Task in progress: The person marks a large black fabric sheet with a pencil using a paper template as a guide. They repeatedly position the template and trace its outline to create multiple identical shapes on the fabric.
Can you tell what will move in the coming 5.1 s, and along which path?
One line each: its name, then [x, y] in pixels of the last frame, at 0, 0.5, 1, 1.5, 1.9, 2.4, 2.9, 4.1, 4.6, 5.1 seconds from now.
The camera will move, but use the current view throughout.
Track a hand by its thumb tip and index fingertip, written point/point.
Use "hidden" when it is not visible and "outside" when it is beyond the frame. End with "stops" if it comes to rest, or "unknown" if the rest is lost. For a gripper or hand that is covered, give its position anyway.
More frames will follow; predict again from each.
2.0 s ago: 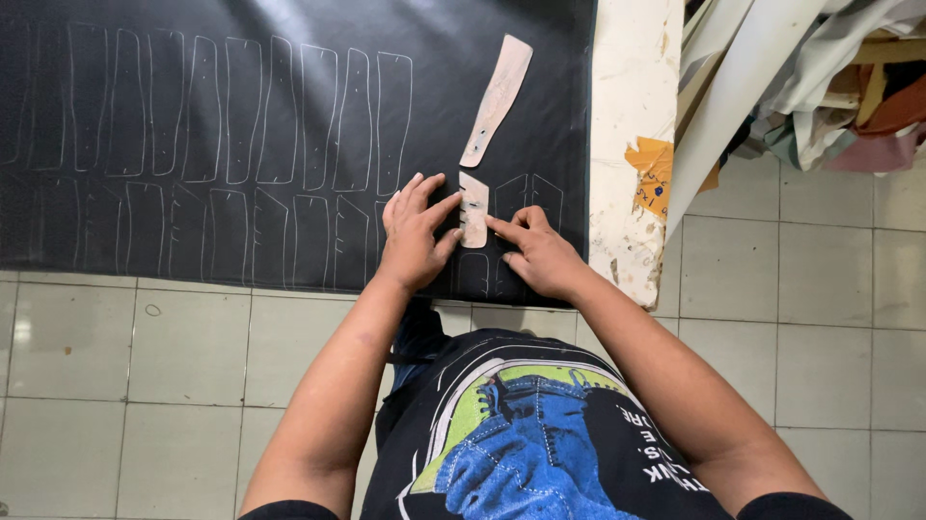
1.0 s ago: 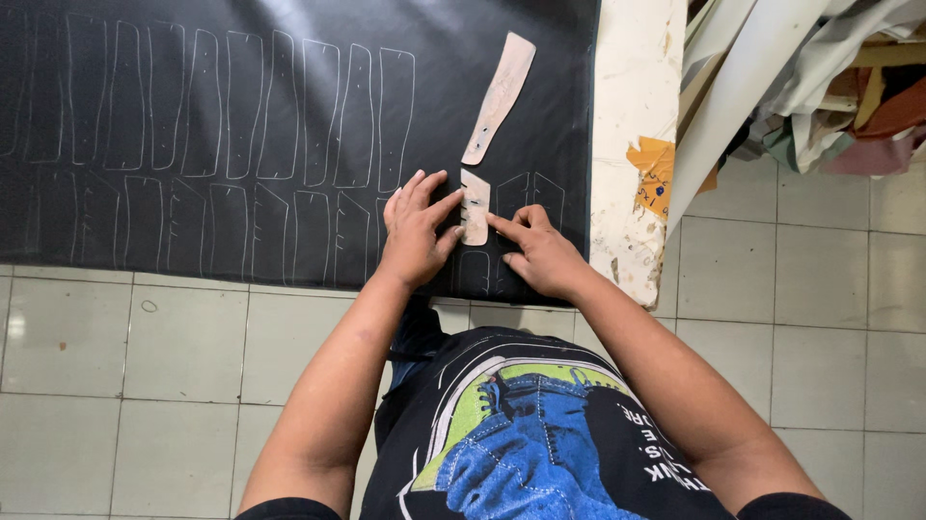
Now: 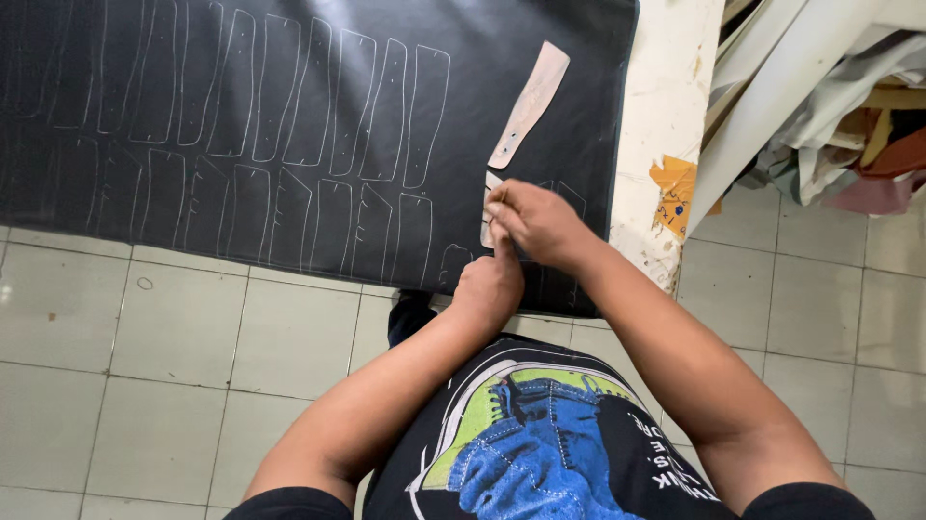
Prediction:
small notched paper template: [492, 208] [494, 211] [495, 213] [498, 207] [499, 201] [501, 204] [499, 212] [498, 212] [498, 211] [458, 210]
thin marking pencil: hidden hidden hidden [490, 181] [492, 173] [505, 170] [518, 219] [523, 205] [546, 199] [498, 221]
left hand: [508, 263]/[489, 225] [510, 270]/[495, 235] [511, 264]/[490, 219] [512, 260]/[503, 229] [506, 245]/[502, 238] [492, 231]/[501, 215] [483, 233]/[487, 228] [485, 235]/[484, 230] [483, 236]/[485, 214] [436, 214]/[441, 190]
right hand: [491, 205]/[490, 206] [478, 220]/[483, 218] [487, 203]/[486, 201] [489, 180]/[489, 175] [491, 176]/[493, 172] [505, 174]/[508, 172] [521, 226]/[521, 218] [517, 210]/[518, 205] [537, 203]/[527, 213] [502, 229]/[491, 217]

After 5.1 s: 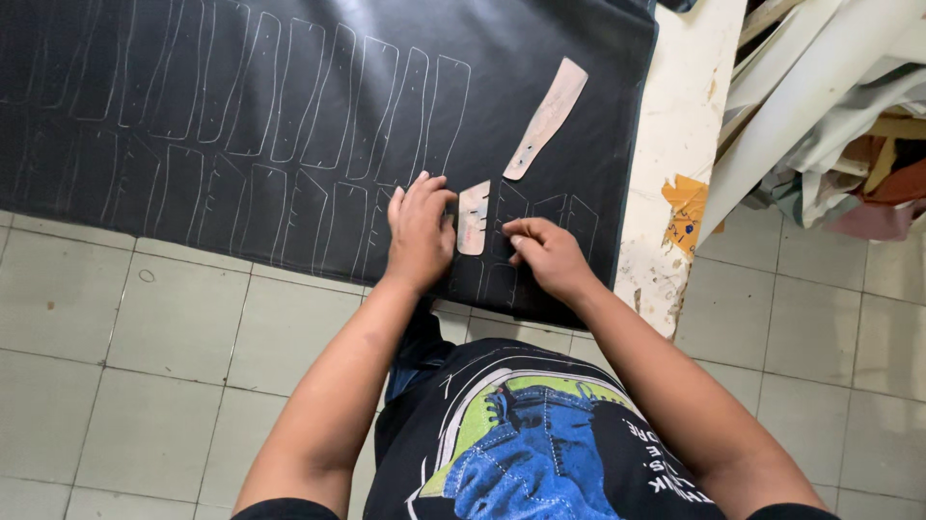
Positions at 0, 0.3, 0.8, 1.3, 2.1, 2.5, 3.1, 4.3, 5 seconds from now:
thin marking pencil: [511, 231] [496, 224] [495, 223] [494, 224] hidden hidden [499, 168] [492, 220] [484, 245]
left hand: [449, 221]/[456, 198] [454, 232]/[460, 204] [455, 231]/[461, 203] [455, 230]/[461, 201] [495, 273]/[491, 275] [495, 254]/[467, 214] [481, 250]/[480, 246] [459, 225]/[465, 227] [455, 228]/[468, 230]
right hand: [515, 239]/[504, 226] [504, 262]/[491, 223] [503, 265]/[488, 222] [500, 268]/[488, 223] [452, 217]/[455, 218] [460, 181]/[464, 177] [493, 168]/[496, 166] [490, 222]/[492, 219] [481, 254]/[484, 247]

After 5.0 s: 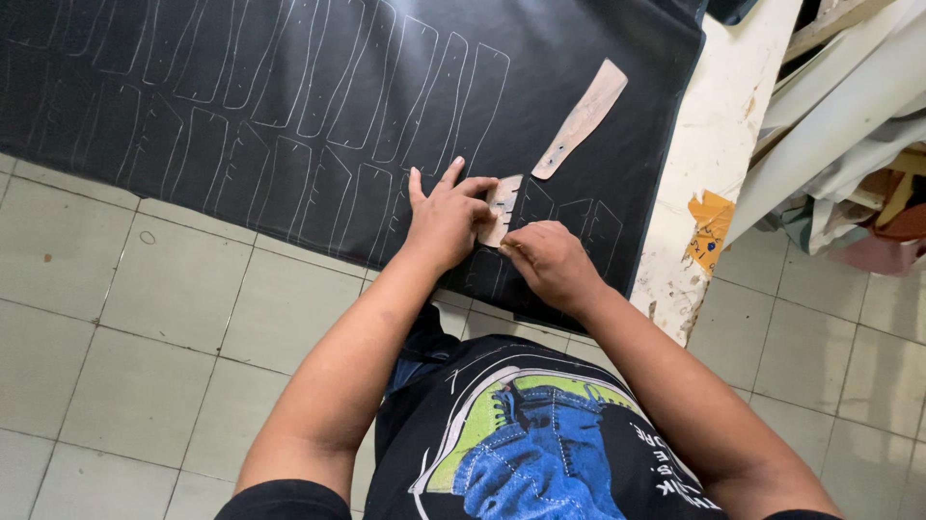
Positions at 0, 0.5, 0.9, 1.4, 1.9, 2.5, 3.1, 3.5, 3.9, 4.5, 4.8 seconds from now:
small notched paper template: [499, 212] [500, 206] [500, 212] [498, 213] [509, 223] [538, 260] [574, 284] [620, 183] stops
long tapered paper template: [582, 118] [582, 118] [582, 118] [582, 118] [582, 118] [555, 99] [547, 98] [547, 95] [537, 100] stops
thin marking pencil: [508, 243] [486, 232] [523, 199] [507, 204] hidden hidden [588, 268] [635, 181] [638, 202] hidden hidden
left hand: [478, 222]/[490, 225] [480, 225]/[485, 227] [475, 220]/[481, 223] [478, 222]/[482, 219] [514, 203]/[537, 186] [511, 168]/[525, 132] [497, 160]/[509, 128] [500, 160]/[511, 126] [589, 196]/[602, 160] stops
right hand: [504, 251]/[508, 245] [486, 238]/[486, 233] [521, 203]/[521, 198] [504, 204]/[508, 200] [533, 243]/[532, 222] [539, 283]/[543, 245] [570, 291]/[592, 273] [626, 199]/[640, 187] [624, 218]/[631, 192] stops

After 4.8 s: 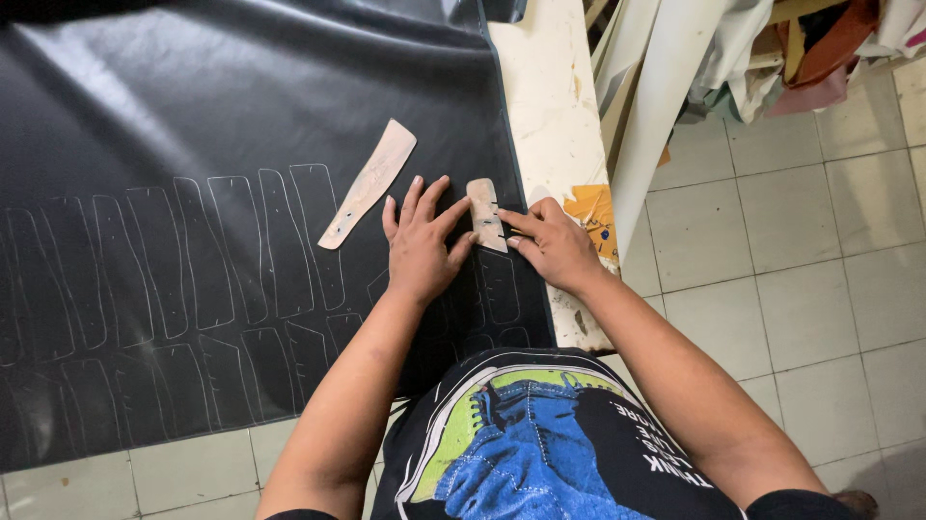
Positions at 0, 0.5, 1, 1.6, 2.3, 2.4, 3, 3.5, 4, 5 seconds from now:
thin marking pencil: hidden hidden hidden hidden hidden hidden [485, 176] [512, 200] [514, 210] [521, 254]
left hand: [473, 238]/[468, 201] [473, 237]/[467, 200] [473, 237]/[467, 200] [478, 244]/[485, 233] [508, 273]/[499, 256] [507, 271]/[496, 255] [502, 263]/[491, 237] [493, 251]/[490, 231] [476, 239]/[487, 232] [477, 239]/[477, 234]
right hand: [514, 245]/[502, 214] [514, 247]/[504, 214] [511, 249]/[501, 215] [513, 245]/[504, 215] [469, 224]/[475, 222] [470, 226]/[476, 223] [484, 175]/[486, 173] [509, 205]/[507, 199] [510, 217]/[507, 213] [515, 259]/[513, 252]

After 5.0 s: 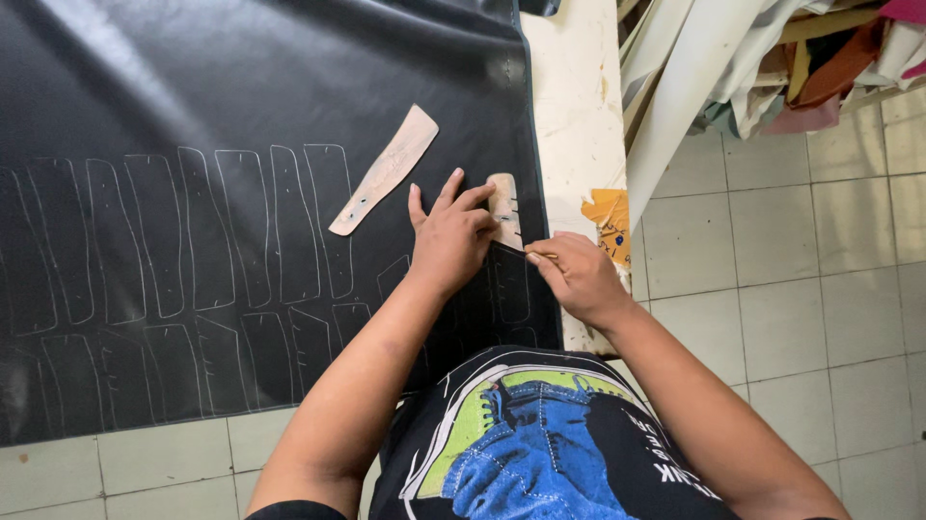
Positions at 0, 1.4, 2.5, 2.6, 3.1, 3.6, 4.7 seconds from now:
small notched paper template: [505, 212] [475, 215] [466, 216] [466, 216] [466, 218] [467, 217] [469, 210]
thin marking pencil: [538, 253] [529, 209] [493, 227] [493, 228] [493, 230] [491, 230] hidden
left hand: [491, 234]/[492, 230] [460, 215]/[456, 182] [454, 244]/[451, 211] [454, 245]/[450, 211] [454, 248]/[451, 212] [453, 246]/[466, 229] [496, 284]/[492, 279]
right hand: [532, 258]/[530, 250] [525, 224]/[509, 219] [502, 256]/[482, 216] [502, 257]/[482, 217] [499, 262]/[482, 219] [496, 266]/[482, 220] [455, 247]/[457, 245]

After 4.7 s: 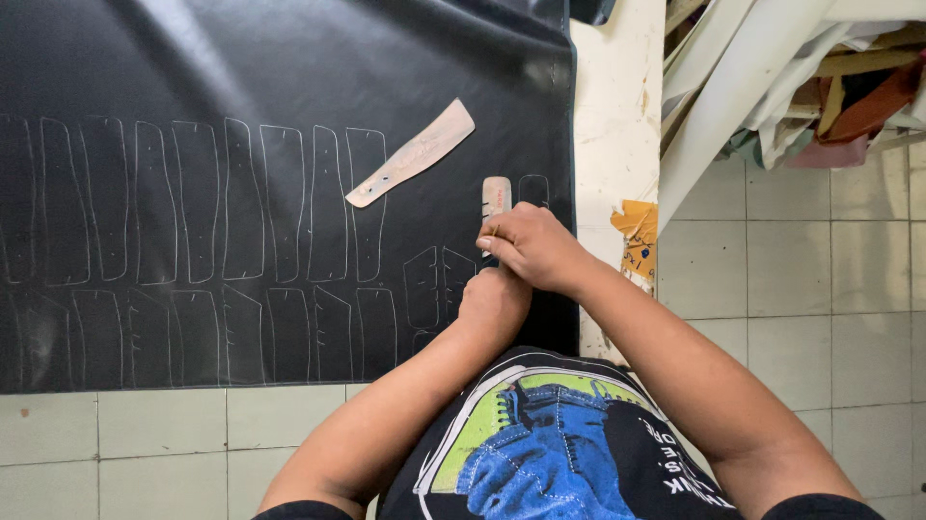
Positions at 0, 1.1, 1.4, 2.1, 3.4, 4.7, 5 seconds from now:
small notched paper template: [496, 209] [494, 216] [494, 211] [501, 212] [497, 214] [461, 218] [460, 216]
thin marking pencil: hidden hidden [490, 188] [509, 168] [530, 223] [489, 226] [488, 230]
left hand: [515, 285]/[511, 280] [521, 265]/[495, 224] [510, 259]/[509, 234] [485, 244]/[496, 238] [483, 245]/[485, 238] [444, 241]/[441, 209] [443, 237]/[443, 206]
right hand: [484, 243]/[485, 241] [491, 203]/[495, 204] [494, 192]/[495, 190] [504, 172]/[505, 170] [523, 226]/[520, 222] [502, 245]/[482, 219] [500, 256]/[475, 220]

